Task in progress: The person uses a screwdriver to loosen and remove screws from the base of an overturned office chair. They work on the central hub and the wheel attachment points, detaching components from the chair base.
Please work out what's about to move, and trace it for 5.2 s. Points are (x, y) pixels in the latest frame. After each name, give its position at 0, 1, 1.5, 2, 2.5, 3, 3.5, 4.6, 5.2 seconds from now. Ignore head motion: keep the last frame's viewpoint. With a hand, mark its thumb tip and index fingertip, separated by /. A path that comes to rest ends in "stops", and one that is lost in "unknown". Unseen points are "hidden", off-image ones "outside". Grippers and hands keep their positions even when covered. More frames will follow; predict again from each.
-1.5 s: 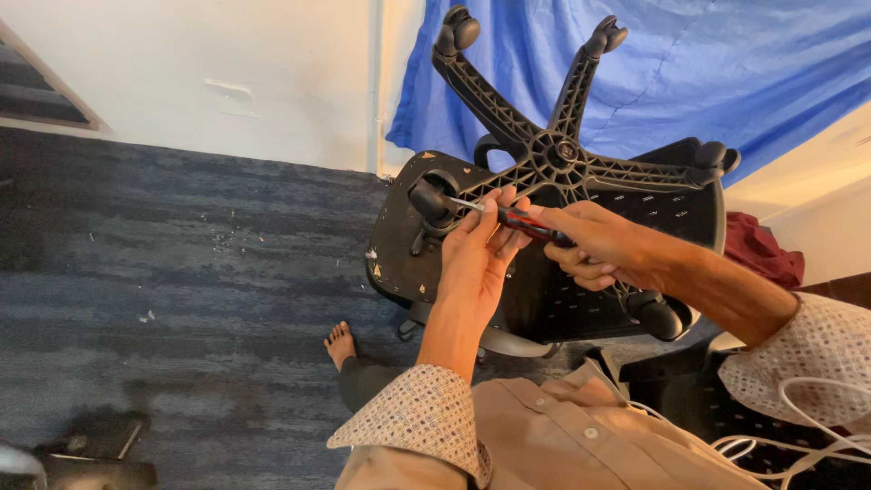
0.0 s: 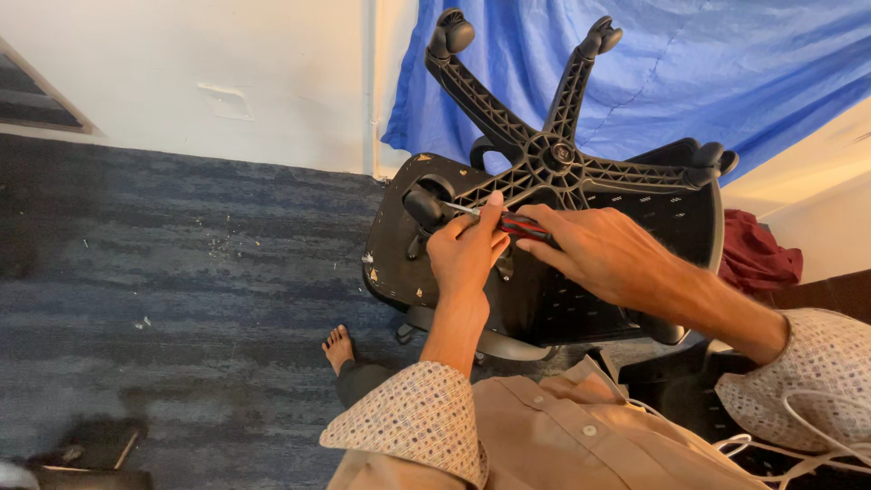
left hand: (495, 201)/(498, 218) (504, 200)/(503, 216) (514, 198)/(511, 219) (527, 200)/(518, 214) (516, 190)/(518, 194) (516, 194)/(510, 191) (507, 199)/(507, 188) (498, 188)/(515, 187) (494, 198)/(505, 192)
right hand: (532, 252)/(530, 218) (534, 245)/(541, 212) (537, 247)/(550, 226) (541, 212)/(547, 223) (544, 197)/(545, 244) (546, 211)/(528, 230) (546, 199)/(546, 244) (544, 224)/(536, 211) (539, 241)/(528, 198)

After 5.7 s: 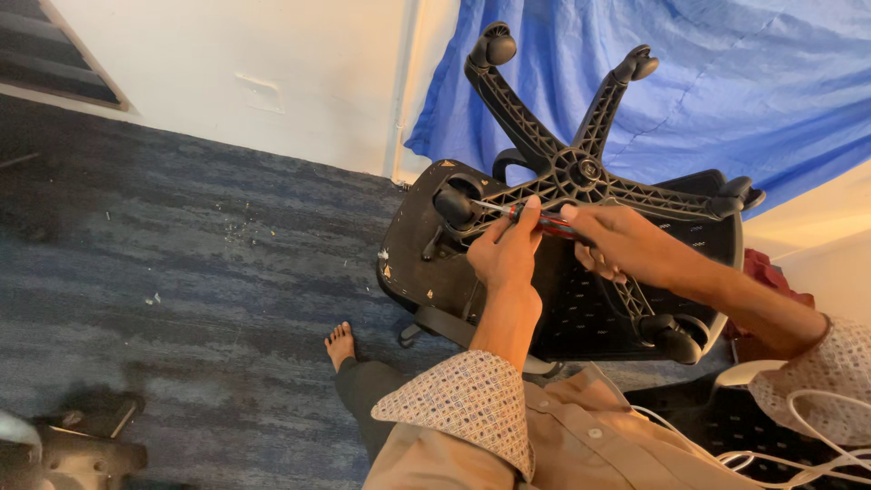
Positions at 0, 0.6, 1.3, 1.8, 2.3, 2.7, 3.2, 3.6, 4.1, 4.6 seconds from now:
left hand: (533, 204)/(531, 210) (528, 200)/(532, 205) (524, 203)/(530, 195) (518, 202)/(533, 193) (531, 195)/(527, 208) (523, 205)/(524, 186) (531, 195)/(524, 205) (526, 209)/(523, 188) (528, 199)/(529, 199) (527, 201)/(527, 199)
right hand: (565, 210)/(559, 244) (569, 200)/(569, 246) (572, 200)/(545, 242) (562, 229)/(549, 214) (561, 247)/(555, 203) (573, 208)/(550, 242) (564, 247)/(560, 201) (575, 204)/(568, 244) (564, 241)/(553, 206) (569, 194)/(571, 241)

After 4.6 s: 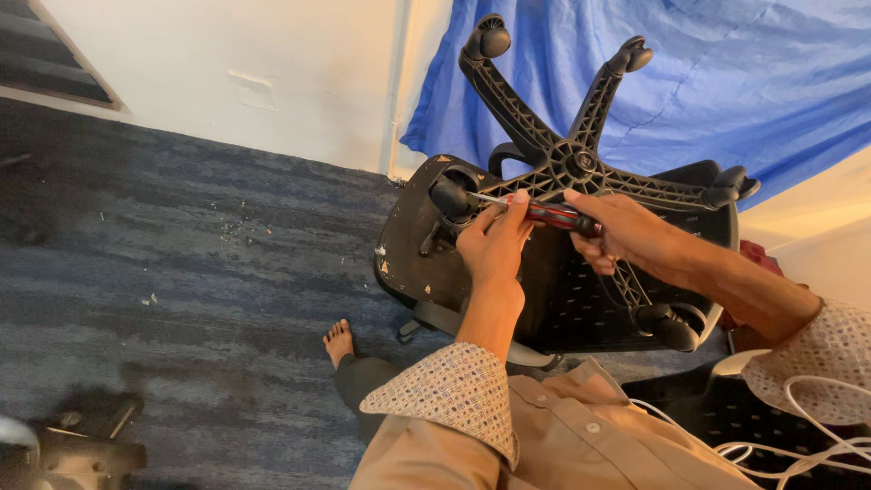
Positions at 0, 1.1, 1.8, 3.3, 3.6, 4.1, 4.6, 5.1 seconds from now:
left hand: (522, 197)/(522, 195) (517, 190)/(516, 196) (517, 190)/(509, 199) (518, 207)/(514, 212) (503, 209)/(512, 194) (517, 204)/(515, 202) (517, 209)/(515, 200) (511, 206)/(523, 197)
right hand: (563, 190)/(566, 237) (553, 237)/(542, 197) (551, 243)/(547, 196) (556, 254)/(546, 205) (557, 239)/(552, 227) (553, 257)/(545, 207) (564, 206)/(559, 246) (568, 235)/(563, 233)

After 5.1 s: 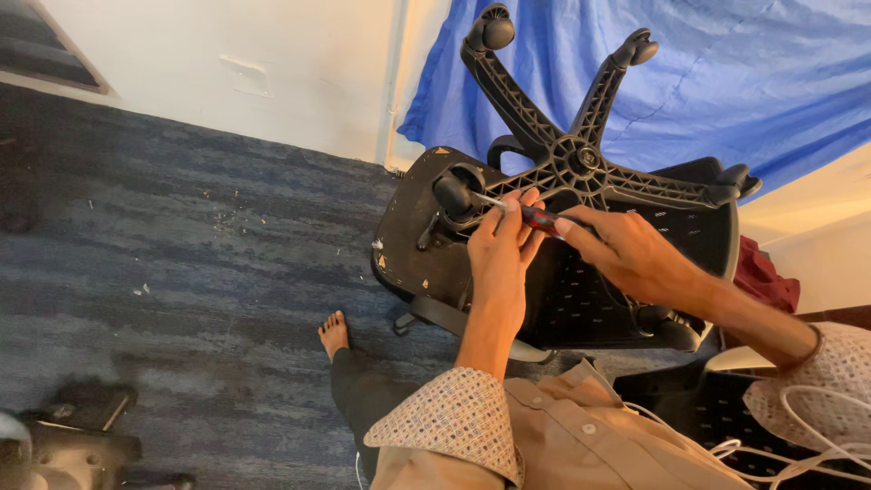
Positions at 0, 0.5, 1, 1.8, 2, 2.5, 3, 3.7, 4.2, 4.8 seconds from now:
red and black screwdriver: (536, 218) (540, 224) (540, 227) (529, 200) (527, 200) (529, 210) (539, 206) (538, 203) (521, 196) (512, 189)
left hand: (512, 203)/(524, 194) (523, 206)/(516, 215) (515, 213)/(516, 207) (498, 190)/(502, 176) (506, 184)/(511, 187) (519, 183)/(530, 182) (531, 181)/(526, 196) (523, 179)/(521, 184) (502, 165)/(522, 168) (494, 170)/(489, 181)
right hand: (570, 233)/(565, 231) (555, 268)/(552, 211) (568, 215)/(542, 264) (556, 186)/(535, 229) (551, 185)/(564, 238) (546, 216)/(540, 241) (539, 240)/(545, 200) (562, 191)/(551, 232) (540, 187)/(549, 230) (526, 215)/(530, 190)

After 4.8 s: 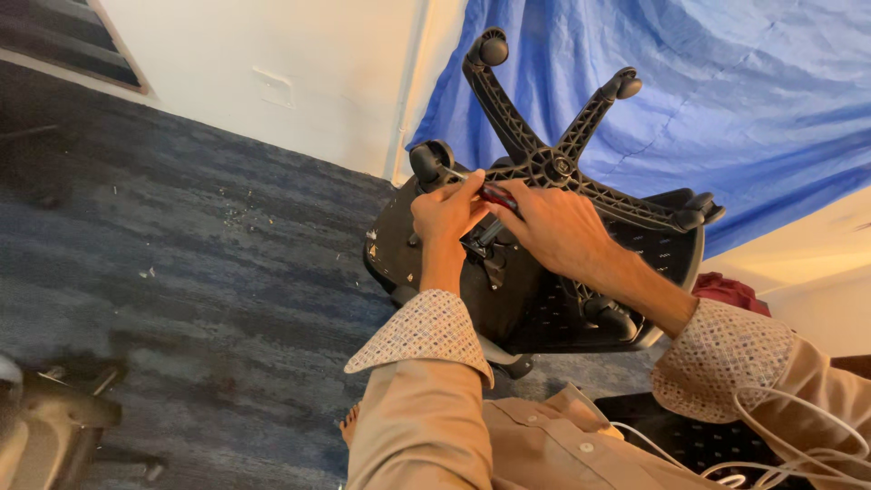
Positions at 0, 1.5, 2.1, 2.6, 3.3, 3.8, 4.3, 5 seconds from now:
left hand: (478, 174)/(474, 186) (489, 169)/(489, 179) (487, 171)/(488, 177) (475, 164)/(495, 165) (479, 175)/(496, 178) (490, 175)/(483, 186) (487, 174)/(494, 179) (485, 175)/(497, 177)
right hand: (499, 212)/(506, 192) (504, 193)/(514, 190) (517, 183)/(488, 218) (508, 179)/(509, 212) (508, 192)/(504, 218) (498, 223)/(514, 197) (515, 189)/(495, 221) (513, 188)/(487, 221)

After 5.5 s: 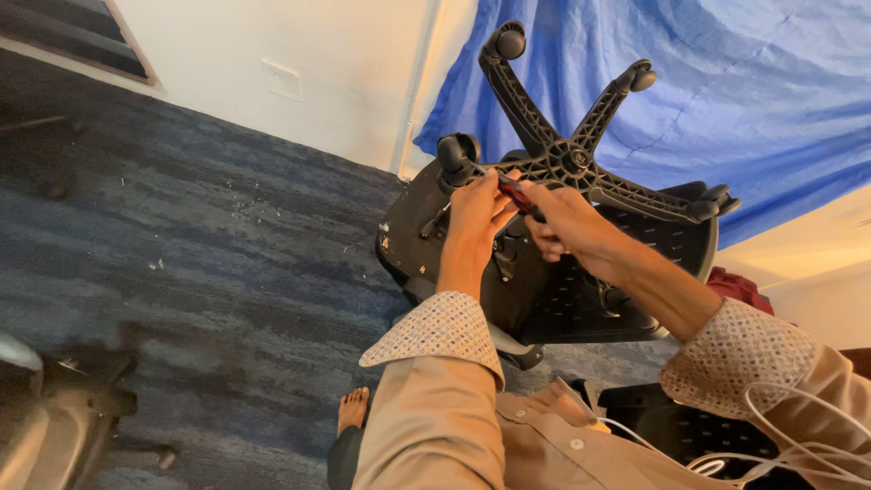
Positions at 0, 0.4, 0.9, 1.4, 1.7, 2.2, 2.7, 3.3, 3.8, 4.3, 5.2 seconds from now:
red and black screwdriver: (512, 191) (516, 187) (508, 195) (535, 197) (527, 190) (518, 171) (525, 185) (520, 196) stops
left hand: (492, 168)/(512, 173) (504, 165)/(511, 175) (468, 183)/(440, 143) (466, 178)/(435, 142) (456, 150)/(458, 136) (453, 149)/(451, 145) (446, 175)/(451, 157) (452, 176)/(455, 166) (454, 174)/(459, 164) (453, 179)/(459, 169) (455, 180)/(465, 167)
right hand: (527, 189)/(519, 214) (521, 189)/(512, 205) (519, 201)/(513, 213) (558, 209)/(557, 208) (552, 200)/(538, 213) (531, 185)/(528, 163) (537, 193)/(534, 196) (532, 183)/(537, 229) (535, 192)/(534, 220) (527, 215)/(524, 183) (531, 181)/(504, 211)

